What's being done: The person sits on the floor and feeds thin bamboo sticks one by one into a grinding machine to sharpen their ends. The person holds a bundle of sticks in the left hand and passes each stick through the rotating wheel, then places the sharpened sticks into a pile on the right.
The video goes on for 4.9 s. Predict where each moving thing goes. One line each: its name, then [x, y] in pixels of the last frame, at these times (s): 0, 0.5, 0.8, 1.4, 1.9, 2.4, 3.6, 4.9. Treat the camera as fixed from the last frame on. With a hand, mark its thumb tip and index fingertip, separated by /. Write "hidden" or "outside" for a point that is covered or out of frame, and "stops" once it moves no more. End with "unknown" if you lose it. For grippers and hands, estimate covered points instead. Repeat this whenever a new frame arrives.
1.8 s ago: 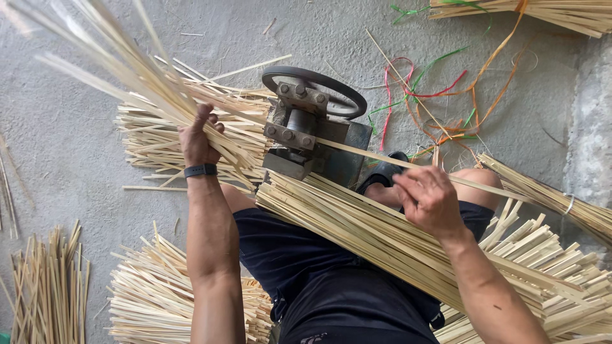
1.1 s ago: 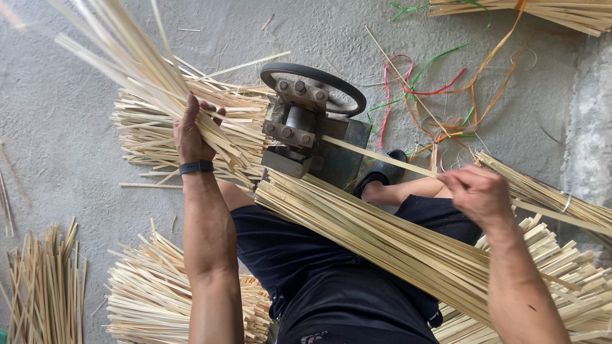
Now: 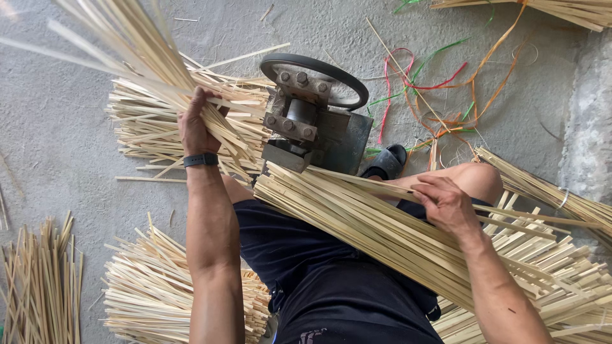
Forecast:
fanned bundle of thin bamboo strips: [163, 72] [180, 78] [183, 73] [183, 70] [154, 77] [184, 71] [177, 83] [158, 145]
thick bundle of flat bamboo sticks: [392, 237] [392, 237] [392, 237] [392, 237] [392, 237] [392, 237] [392, 237] [369, 203]
single bamboo stick: [454, 203] [475, 176] [435, 168] [149, 77] hidden hidden hidden hidden
single bamboo stick: hidden hidden hidden hidden [471, 181] [300, 128] hidden hidden
left hand: [197, 90]/[206, 95] [222, 109]/[216, 101] [234, 108]/[227, 96] [221, 94]/[224, 92] [203, 102]/[204, 102] [229, 98]/[231, 97] [221, 105]/[225, 103] [180, 257]/[173, 260]
right hand: [416, 196]/[415, 188] [494, 180]/[497, 179] [423, 178]/[426, 163] [412, 207]/[415, 198] [495, 184]/[499, 184] [413, 210]/[415, 201] [379, 208]/[379, 200] [375, 218]/[375, 199]

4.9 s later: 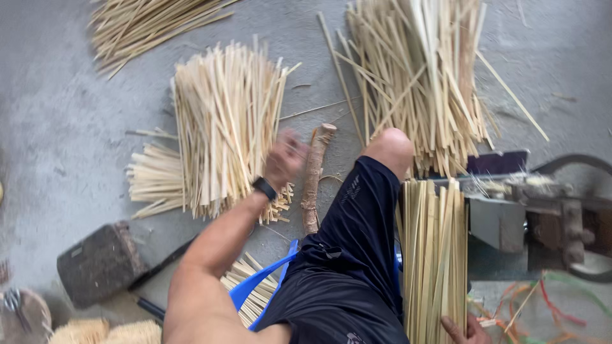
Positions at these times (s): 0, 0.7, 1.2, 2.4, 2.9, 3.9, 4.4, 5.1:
thick bundle of flat bamboo sticks: [435, 287] [475, 318] outside outside stops
slim bundle of thin bamboo strips: hidden hidden hidden hidden [591, 95] [567, 81] [580, 115] [585, 58]
single bamboo stick: hidden hidden [560, 338] [570, 128] hidden hidden hidden hidden
single bamboo stick: hidden hidden hidden hidden hidden outside outside [589, 40]
left hand: [308, 143]/[300, 136] [502, 293]/[495, 287] [480, 283]/[472, 281] [577, 143]/[581, 140] [580, 121]/[568, 123] [567, 97]/[566, 106] [574, 140]/[558, 147] [565, 99]/[557, 108]
right hand: [440, 309]/[448, 294] [479, 343]/[501, 311] outside outside outside outside outside outside

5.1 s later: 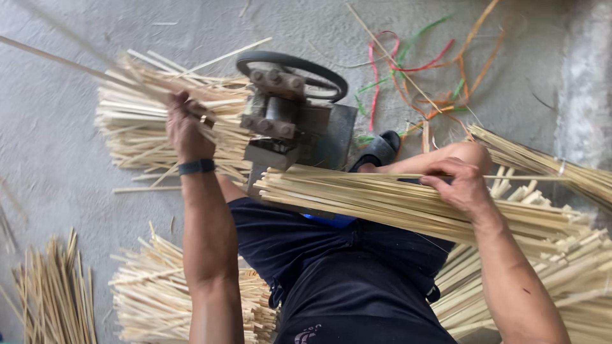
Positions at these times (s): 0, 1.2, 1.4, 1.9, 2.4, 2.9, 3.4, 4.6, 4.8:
slim bundle of thin bamboo strips: [134, 81] [183, 92] [175, 88] [193, 84] [179, 78] [137, 64] [170, 69] [174, 80] [186, 74]
single bamboo stick: hidden [474, 180] [473, 172] [325, 128] [158, 86] hidden hidden hidden hidden
single bamboo stick: hidden hidden hidden hidden hidden [457, 173] [400, 145] hidden hidden
single bamboo stick: hidden hidden hidden hidden hidden hidden hidden [435, 154] [337, 129]
left hand: [169, 96]/[186, 94] [195, 94]/[204, 94] [185, 92]/[197, 93] [206, 87]/[214, 92] [196, 87]/[204, 90] [178, 96]/[187, 97] [210, 97]/[213, 99] [209, 98]/[210, 97] [212, 92]/[221, 99]
right hand: [423, 176]/[426, 167] [412, 178]/[415, 176] [446, 160]/[448, 162] [393, 179]/[398, 172] [414, 179]/[419, 176] [458, 168]/[461, 164] [415, 160]/[421, 149] [423, 159]/[425, 147] [405, 179]/[407, 168]

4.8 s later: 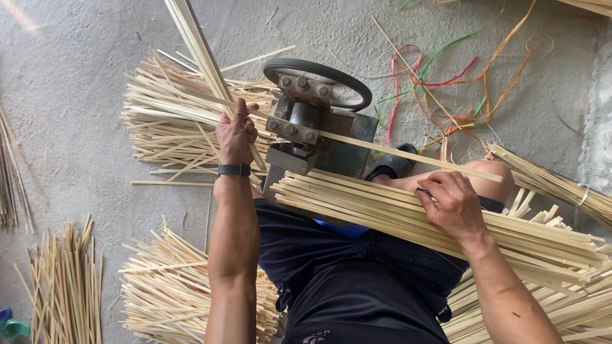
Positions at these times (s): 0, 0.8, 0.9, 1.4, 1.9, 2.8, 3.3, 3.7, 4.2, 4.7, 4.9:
slim bundle of thin bamboo strips: [215, 81] [174, 94] [166, 93] [187, 100] [209, 90] [178, 89] [206, 85] [174, 85] [202, 84] [195, 83] [159, 87]
single bamboo stick: hidden [449, 199] [454, 200] [465, 201] [383, 155] hidden hidden hidden hidden hidden hidden
single bamboo stick: hidden hidden hidden hidden hidden [461, 180] [231, 111] hidden hidden hidden hidden
single bamboo stick: hidden hidden hidden hidden hidden hidden [454, 199] [478, 189] [392, 157] [128, 79] hidden
left hand: [237, 100]/[245, 106] [187, 99]/[200, 97] [182, 104]/[194, 99] [208, 106]/[215, 113] [231, 103]/[240, 107] [203, 103]/[214, 104] [232, 100]/[237, 106] [196, 97]/[205, 99] [238, 106]/[236, 104] [221, 100]/[225, 102] [183, 100]/[194, 100]
right hand: [419, 194]/[421, 183] [447, 196]/[445, 190] [453, 195]/[453, 189] [485, 201]/[490, 201] [429, 182]/[434, 176] [449, 175]/[450, 173] [427, 192]/[430, 188] [469, 190]/[470, 181] [405, 187]/[406, 182] [454, 192]/[458, 188] [475, 181]/[481, 181]

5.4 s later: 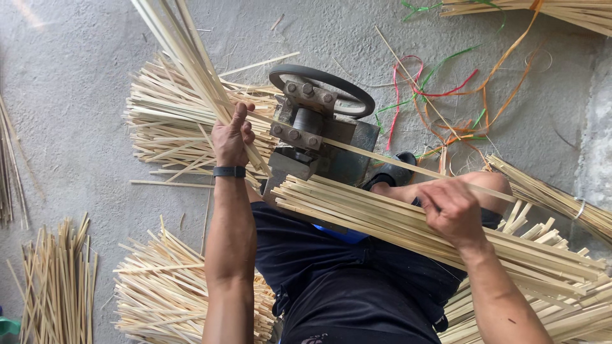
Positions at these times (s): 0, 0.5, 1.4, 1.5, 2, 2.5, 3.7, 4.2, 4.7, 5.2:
slim bundle of thin bamboo strips: [203, 81] [208, 79] [190, 69] [164, 62] [151, 115] [193, 53] [189, 50] [174, 58] [189, 59] [153, 67]
single bamboo stick: [378, 157] [138, 72] hidden hidden hidden hidden hidden hidden hidden hidden
single bamboo stick: hidden hidden [463, 167] [412, 141] hidden hidden hidden hidden hidden hidden
single bamboo stick: hidden hidden hidden hidden [431, 168] [443, 158] hidden hidden hidden hidden
single bamboo stick: hidden hidden hidden hidden hidden hidden [463, 210] [475, 176] [268, 112] hidden
left hand: [238, 105]/[239, 105] [235, 99]/[239, 103] [237, 98]/[234, 98] [214, 100]/[223, 107] [166, 116]/[174, 116] [232, 85]/[233, 85] [230, 85]/[234, 90] [209, 90]/[216, 92] [232, 91]/[232, 91] [191, 98]/[204, 96]
right hand: [418, 191]/[423, 188] [432, 205]/[437, 187] [426, 177]/[428, 167] [407, 181]/[404, 175] [404, 166]/[414, 166] [421, 175]/[428, 166] [412, 200]/[416, 191] [454, 170]/[460, 166] [424, 208]/[422, 205] [485, 174]/[488, 175]

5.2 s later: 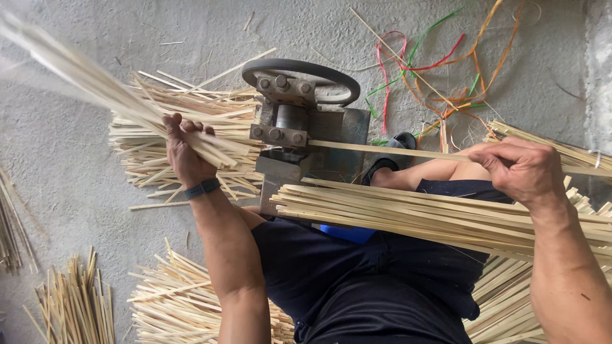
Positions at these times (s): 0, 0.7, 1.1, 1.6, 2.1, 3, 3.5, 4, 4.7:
slim bundle of thin bamboo strips: [120, 100] [163, 92] [165, 95] [143, 101] [158, 99] [157, 91] [134, 108] [158, 92] [136, 114]
single bamboo stick: [459, 158] [334, 138] [116, 102] hidden hidden hidden hidden hidden hidden
single bamboo stick: hidden hidden [455, 166] [353, 139] [116, 108] hidden hidden hidden hidden
single bamboo stick: hidden hidden hidden hidden [464, 165] [110, 103] hidden hidden hidden
single bamboo stick: hidden hidden hidden hidden hidden [448, 194] [467, 154] [273, 129] hidden
left hand: [165, 124]/[178, 119] [205, 112]/[208, 114] [201, 112]/[204, 113] [191, 118]/[189, 115] [199, 112]/[203, 113] [205, 110]/[206, 110] [186, 120]/[185, 118] [210, 113]/[208, 110] [179, 119]/[181, 119]
right hand: [472, 152]/[475, 151] [413, 185]/[413, 177] [462, 168]/[463, 164] [410, 175]/[412, 165] [471, 161]/[469, 159] [427, 193]/[425, 187] [494, 162]/[498, 156] [420, 200]/[418, 192] [425, 165]/[423, 156]

